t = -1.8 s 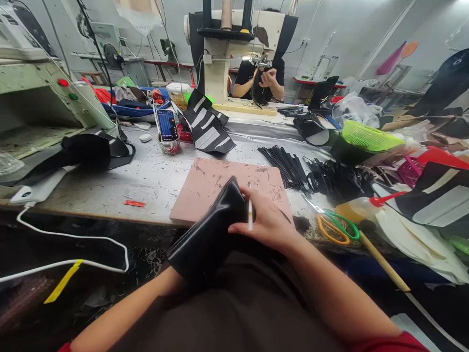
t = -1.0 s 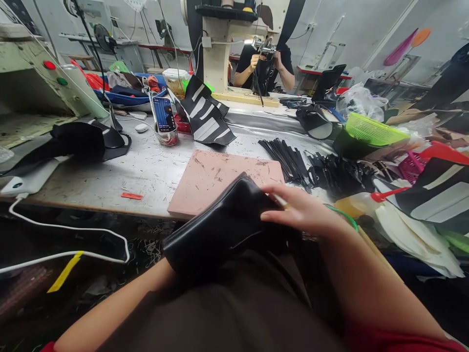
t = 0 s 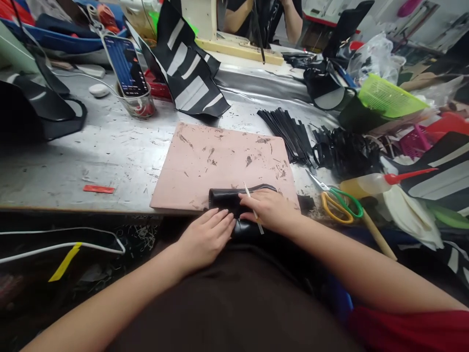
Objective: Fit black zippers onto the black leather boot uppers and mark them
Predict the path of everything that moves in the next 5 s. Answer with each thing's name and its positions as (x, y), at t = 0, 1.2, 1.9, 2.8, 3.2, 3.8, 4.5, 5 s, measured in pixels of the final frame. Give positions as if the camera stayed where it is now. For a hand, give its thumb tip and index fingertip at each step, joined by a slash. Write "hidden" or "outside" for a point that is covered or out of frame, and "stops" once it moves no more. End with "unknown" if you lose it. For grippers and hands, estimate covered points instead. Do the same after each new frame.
black leather boot upper: (248, 217) (244, 208) (250, 213) (251, 215) stops
white marking pen with yellow band: (254, 208) (250, 203) (252, 194) (252, 183) stops
left hand: (228, 235)/(239, 222) (231, 227)/(238, 211) (233, 208)/(231, 201) (228, 194)/(230, 195) (228, 193)/(233, 195) (227, 197)/(233, 198) (222, 195)/(226, 190) (220, 196)/(226, 194)
right hand: (242, 215)/(240, 205) (243, 197)/(247, 201) (245, 192)/(243, 194) (244, 192)/(244, 188) stops

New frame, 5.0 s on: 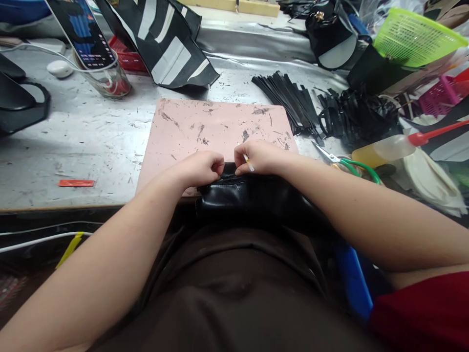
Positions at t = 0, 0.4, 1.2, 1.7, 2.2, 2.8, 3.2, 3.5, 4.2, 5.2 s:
black leather boot upper: (251, 198) (251, 197) (250, 195) (242, 187) (238, 188) (239, 189) (240, 188) (243, 192) (247, 198) (246, 192)
white marking pen with yellow band: (248, 160) (248, 161) (256, 152) (251, 151) (248, 156) (249, 158) (254, 152) (253, 149) (253, 151) (251, 153)
left hand: (212, 178)/(219, 176) (212, 179)/(222, 178) (224, 178)/(225, 181) (222, 180)/(224, 182) (221, 186)/(224, 186) (222, 186)/(225, 186) (222, 181)/(224, 182) (223, 176)/(224, 181) (225, 175)/(225, 180) (225, 180)/(224, 186)
right hand: (238, 173)/(239, 168) (238, 174)/(239, 168) (240, 159)/(238, 159) (233, 154)/(233, 166) (232, 162)/(236, 176) (233, 164)/(236, 176) (239, 156)/(244, 165) (240, 151)/(245, 158) (242, 153)/(245, 159) (236, 160)/(242, 167)

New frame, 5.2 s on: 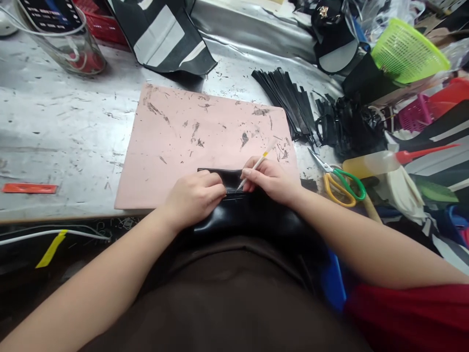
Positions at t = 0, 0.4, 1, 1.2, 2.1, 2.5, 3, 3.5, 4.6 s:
white marking pen with yellow band: (256, 165) (257, 167) (271, 159) (274, 170) (264, 182) (267, 183) (276, 165) (269, 167) (277, 168)
left hand: (224, 192)/(222, 197) (220, 194)/(222, 198) (218, 197)/(222, 201) (218, 197)/(222, 201) (223, 183)/(235, 185) (224, 182)/(240, 185) (226, 184)/(239, 187) (226, 186)/(240, 189) (225, 190)/(238, 188)
right hand: (239, 172)/(244, 178) (238, 172)/(242, 182) (251, 164)/(255, 176) (256, 173)/(258, 185) (250, 183)/(248, 183) (250, 183)/(250, 180) (252, 165)/(252, 176) (250, 166)/(255, 177) (254, 168)/(257, 181)

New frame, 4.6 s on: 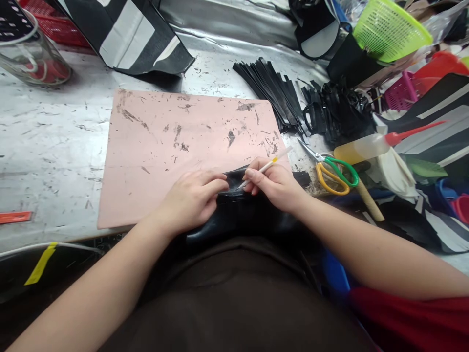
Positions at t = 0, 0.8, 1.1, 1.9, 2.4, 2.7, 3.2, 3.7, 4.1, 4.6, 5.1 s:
black leather boot upper: (239, 205) (241, 204) (243, 205) (244, 207) (242, 205) (247, 207) (249, 207) (255, 205) (255, 204) stops
white marking pen with yellow band: (265, 168) (264, 161) (265, 160) (264, 162) (266, 163) (294, 154) (282, 185) (284, 179) (291, 149) (282, 175) (280, 173)
left hand: (214, 196)/(229, 192) (230, 187)/(230, 181) (231, 186)/(229, 182) (232, 186)/(230, 184) (230, 187)/(229, 184) (231, 185)/(229, 183) (232, 187)/(230, 181) (249, 184)/(240, 176) (247, 184)/(238, 174) (246, 183)/(237, 175) (244, 184)/(237, 178)
right hand: (241, 171)/(247, 183) (245, 159)/(251, 172) (244, 159)/(251, 171) (243, 159)/(252, 172) (248, 163)/(253, 174) (270, 157)/(271, 168) (264, 188)/(263, 186) (262, 184)/(264, 178) (264, 164)/(264, 170) (265, 180)/(258, 176) (263, 179)/(259, 174)

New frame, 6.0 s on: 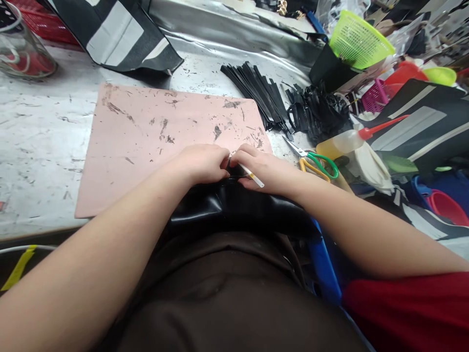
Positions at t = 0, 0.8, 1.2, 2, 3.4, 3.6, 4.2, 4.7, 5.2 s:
black leather boot upper: (233, 198) (236, 199) (235, 199) (236, 199) (231, 198) (231, 198) (228, 193) (222, 201) (221, 200)
white marking pen with yellow band: (249, 173) (260, 168) (263, 169) (255, 153) (258, 155) (264, 154) (270, 152) (282, 160) (272, 150)
left hand: (227, 174)/(221, 171) (227, 176)/(222, 172) (228, 176)/(222, 171) (228, 176)/(222, 171) (226, 185)/(219, 172) (226, 185)/(219, 172) (220, 167)/(212, 169) (181, 219)/(188, 210) (181, 181)/(193, 187)
right hand: (242, 179)/(231, 168) (247, 176)/(239, 160) (244, 172)/(241, 158) (238, 167)/(240, 171) (240, 166)/(243, 173) (246, 162)/(247, 172) (259, 152)/(254, 162) (282, 151)/(272, 143) (260, 192)/(257, 194)

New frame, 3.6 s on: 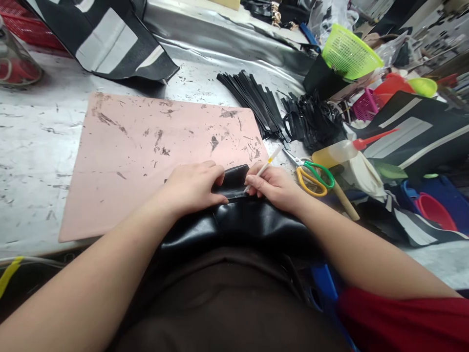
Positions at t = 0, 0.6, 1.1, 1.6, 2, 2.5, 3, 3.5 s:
black leather boot upper: (230, 212) (228, 210) (222, 219) (222, 221) (215, 210) (222, 212) (216, 210) (216, 213)
white marking pen with yellow band: (264, 168) (270, 168) (281, 170) (270, 160) stops
left hand: (225, 199)/(217, 186) (219, 183)/(211, 184) (179, 243)/(187, 231) (179, 202)/(191, 206) (178, 189)/(187, 186) (187, 238)/(201, 219) stops
right hand: (245, 177)/(247, 186) (260, 169)/(254, 177) (280, 161)/(270, 153) (262, 212)/(258, 213) (234, 204)/(230, 197) (212, 204)/(207, 199) (205, 199)/(208, 199) (207, 200)/(209, 202)

